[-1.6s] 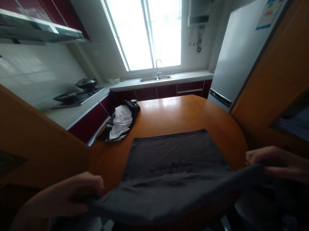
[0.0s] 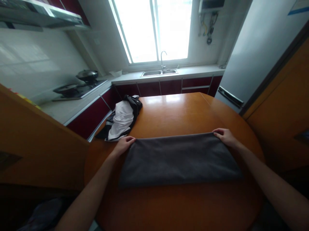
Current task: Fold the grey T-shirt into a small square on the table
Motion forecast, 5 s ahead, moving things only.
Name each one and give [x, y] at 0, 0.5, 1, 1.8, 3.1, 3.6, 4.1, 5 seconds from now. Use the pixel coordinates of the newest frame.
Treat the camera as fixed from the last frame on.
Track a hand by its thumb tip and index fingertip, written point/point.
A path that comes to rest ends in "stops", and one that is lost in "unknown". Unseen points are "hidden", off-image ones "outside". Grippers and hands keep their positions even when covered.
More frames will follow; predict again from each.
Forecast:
left hand: [137, 139]/[136, 141] [170, 147]/[170, 138] [179, 151]/[179, 141] [164, 145]/[162, 137] unknown
right hand: [213, 133]/[212, 133] [188, 142]/[188, 132] [192, 142]/[196, 133] [202, 139]/[209, 133] [209, 142]/[214, 134] [209, 143]/[214, 136] [191, 142]/[194, 131] [179, 147]/[180, 137]

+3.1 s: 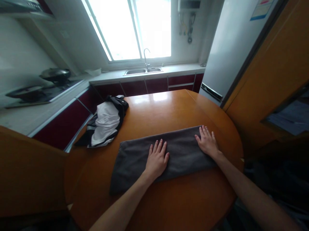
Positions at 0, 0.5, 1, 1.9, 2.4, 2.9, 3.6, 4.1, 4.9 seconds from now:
right hand: [197, 134]/[201, 126] [197, 135]/[201, 128] [181, 136]/[183, 126] [170, 143]/[170, 133] [168, 149]/[167, 139] [168, 149]/[168, 139] [218, 139]/[218, 135] [212, 142]/[213, 142] [193, 140]/[192, 135]

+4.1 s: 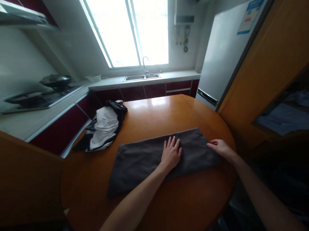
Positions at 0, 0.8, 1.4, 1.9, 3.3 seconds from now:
grey T-shirt: [163, 158] [157, 159] [151, 161] [148, 160] [141, 165]
left hand: [181, 148]/[179, 139] [180, 140]/[180, 133] [169, 147]/[166, 134] [144, 142]/[148, 132] [121, 162]/[122, 150]
right hand: [207, 144]/[208, 144] [187, 142]/[187, 137] [184, 156]/[181, 152] [178, 173]/[174, 155] [169, 179]/[158, 171]

